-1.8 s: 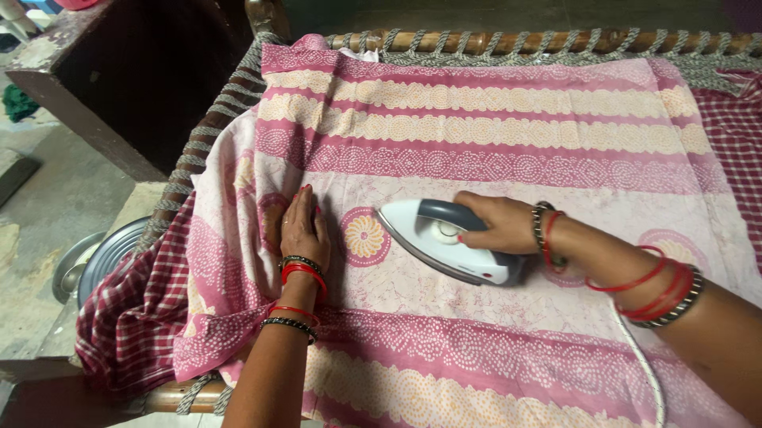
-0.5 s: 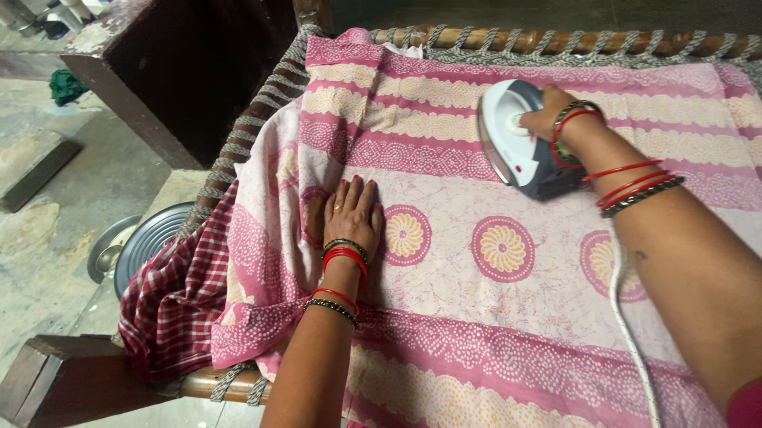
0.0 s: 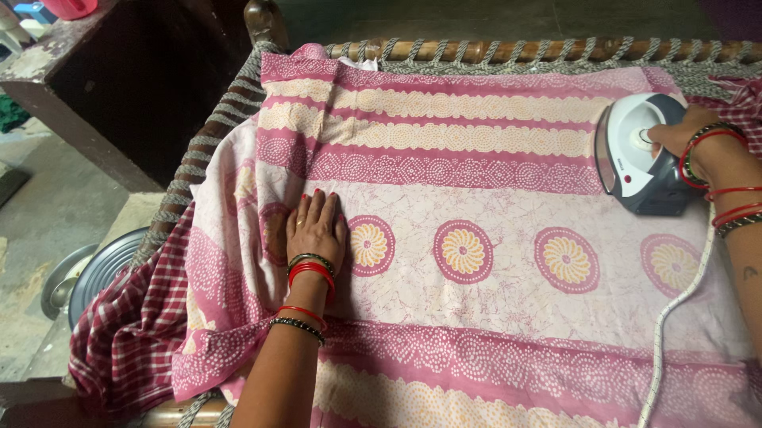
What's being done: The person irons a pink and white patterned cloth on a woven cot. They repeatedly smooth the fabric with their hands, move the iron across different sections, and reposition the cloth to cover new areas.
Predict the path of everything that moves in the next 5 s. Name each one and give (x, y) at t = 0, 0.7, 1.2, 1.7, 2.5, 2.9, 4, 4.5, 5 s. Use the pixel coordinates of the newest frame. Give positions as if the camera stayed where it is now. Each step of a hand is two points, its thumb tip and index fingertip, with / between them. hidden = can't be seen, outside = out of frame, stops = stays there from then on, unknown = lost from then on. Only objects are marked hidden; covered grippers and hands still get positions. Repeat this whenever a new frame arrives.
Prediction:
white and grey electric iron: (643, 152) (505, 245) (570, 198) (744, 195) (497, 281) (529, 237) (483, 145) (419, 250) (456, 262)
left hand: (341, 219)/(331, 191) (371, 219)/(360, 195) (370, 220)/(359, 195) (370, 221)/(358, 195) (371, 218)/(361, 194) (371, 219)/(361, 194) (365, 217)/(349, 186) (315, 207)/(298, 183) (327, 207)/(312, 183)
right hand: (653, 148)/(674, 146) (495, 244)/(501, 220) (558, 192)/(571, 168) (734, 195)/(757, 200) (502, 292)/(498, 263) (520, 239)/(524, 208) (477, 136)/(486, 124) (427, 251)/(424, 231) (469, 265)/(463, 239)

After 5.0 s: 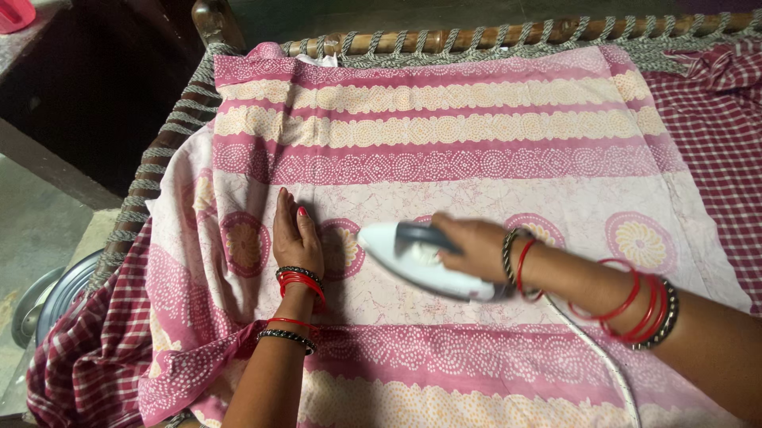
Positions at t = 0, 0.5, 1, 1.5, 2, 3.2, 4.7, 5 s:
white and grey electric iron: (429, 259) (600, 167) (742, 169) (759, 170) stops
pink and white patterned cloth: (423, 208) (423, 208) (423, 208) (423, 208) (451, 235) (482, 241) (465, 201) (464, 198)
left hand: (299, 213)/(281, 189) (337, 218)/(326, 196) (334, 220)/(327, 199) (335, 218)/(329, 198) (273, 205)/(226, 176) (189, 271)/(170, 279) (337, 181)/(335, 157) (336, 204)/(337, 177)
right hand: (446, 260)/(439, 234) (611, 158)/(630, 131) outside/(755, 158) outside (657, 164)/(692, 169) (705, 247)/(716, 231) (611, 123)/(618, 114) (602, 106)/(608, 102)

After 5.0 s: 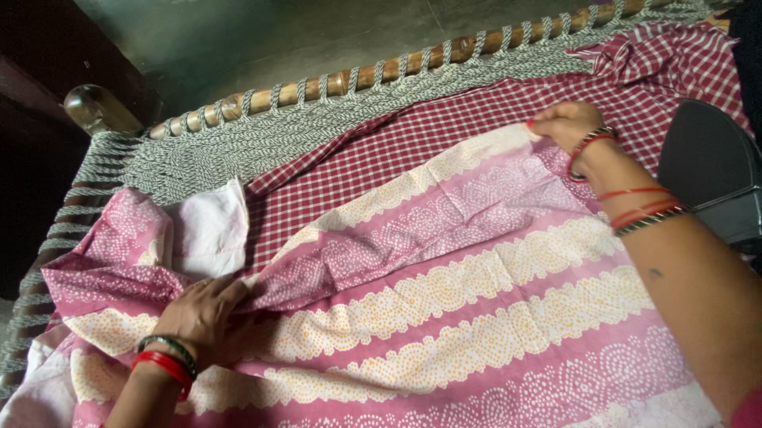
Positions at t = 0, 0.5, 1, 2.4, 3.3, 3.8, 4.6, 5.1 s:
pink and white patterned cloth: (381, 309) (394, 318) (398, 310) (418, 315) (403, 401) outside (393, 410) (365, 286)
left hand: (249, 315)/(246, 280) (247, 324)/(233, 297) (234, 265)/(223, 264) (257, 274)/(254, 260) outside outside outside unknown
right hand: (531, 126)/(536, 120) (575, 183)/(567, 157) (549, 163)/(542, 122) (634, 92)/(643, 74) outside outside outside (619, 205)/(607, 200)

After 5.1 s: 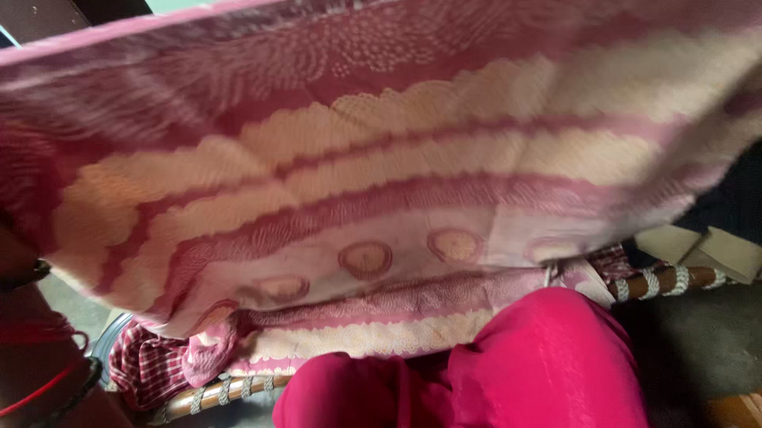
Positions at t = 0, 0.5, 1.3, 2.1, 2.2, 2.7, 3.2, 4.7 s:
white and grey electric iron: (597, 165) (597, 165) (597, 165) (597, 165) (597, 165) (597, 165) (611, 156) (369, 229)
pink and white patterned cloth: (375, 190) (369, 193) (412, 264) (392, 279) stops
left hand: (86, 122)/(88, 117) (82, 125)/(90, 127) (276, 173)/(274, 173) (345, 176)/(338, 146) (374, 197)/(368, 167) (378, 222)/(363, 193) (339, 258)/(322, 234) (318, 259)/(305, 236)
right hand: (523, 155)/(519, 154) (581, 156)/(579, 152) (530, 105)/(535, 101) (386, 169)/(377, 149) (401, 185)/(391, 163) (466, 211)/(458, 187) (657, 149)/(657, 138) (498, 203)/(510, 202)

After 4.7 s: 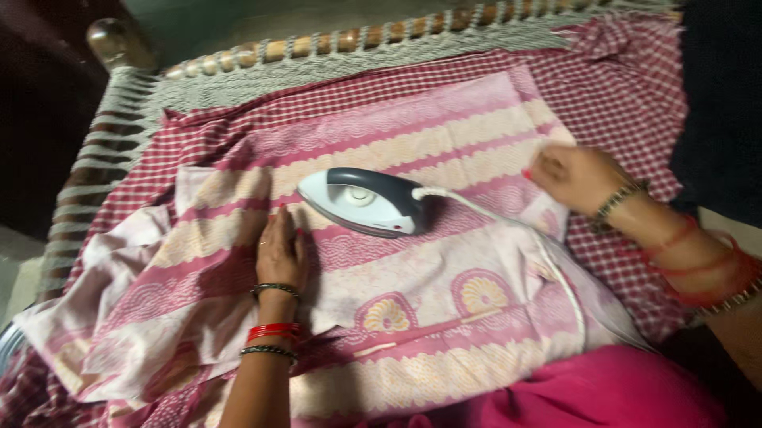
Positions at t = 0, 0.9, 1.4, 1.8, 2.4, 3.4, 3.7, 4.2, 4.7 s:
white and grey electric iron: (363, 202) (363, 202) (347, 192) (339, 158) (405, 129) (509, 100) (517, 96) (546, 122) (524, 141)
left hand: (299, 234)/(283, 206) (309, 237)/(298, 217) (308, 234)/(282, 207) (307, 234)/(290, 210) (305, 233)/(290, 209) (351, 215)/(338, 187) stops
right hand: (522, 179)/(535, 179) (447, 217)/(442, 176) (372, 186)/(362, 152) (350, 152)/(349, 120) (417, 129)/(423, 109) (514, 96)/(530, 85) (524, 93)/(538, 79) (551, 117)/(576, 101) (525, 133)/(547, 135)

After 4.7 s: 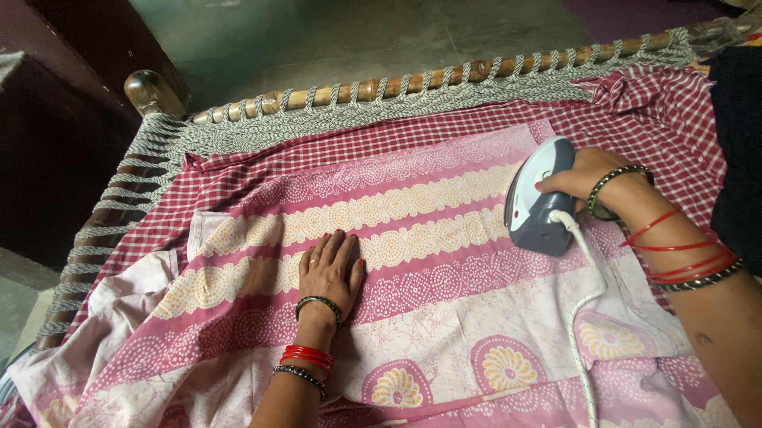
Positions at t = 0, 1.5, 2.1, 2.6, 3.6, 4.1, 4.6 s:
white and grey electric iron: (542, 196) (348, 264) (331, 253) (348, 285) (370, 197) (464, 174) (573, 170)
left hand: (360, 263)/(349, 236) (259, 273)/(245, 255) (253, 276)/(238, 259) (249, 277)/(238, 260) (325, 292)/(317, 267) stops
right hand: (543, 189)/(566, 191) (376, 251)/(342, 223) (357, 237)/(323, 212) (379, 269)/(333, 253) (378, 192)/(370, 155) (470, 166)/(473, 134) (586, 169)/(592, 135)

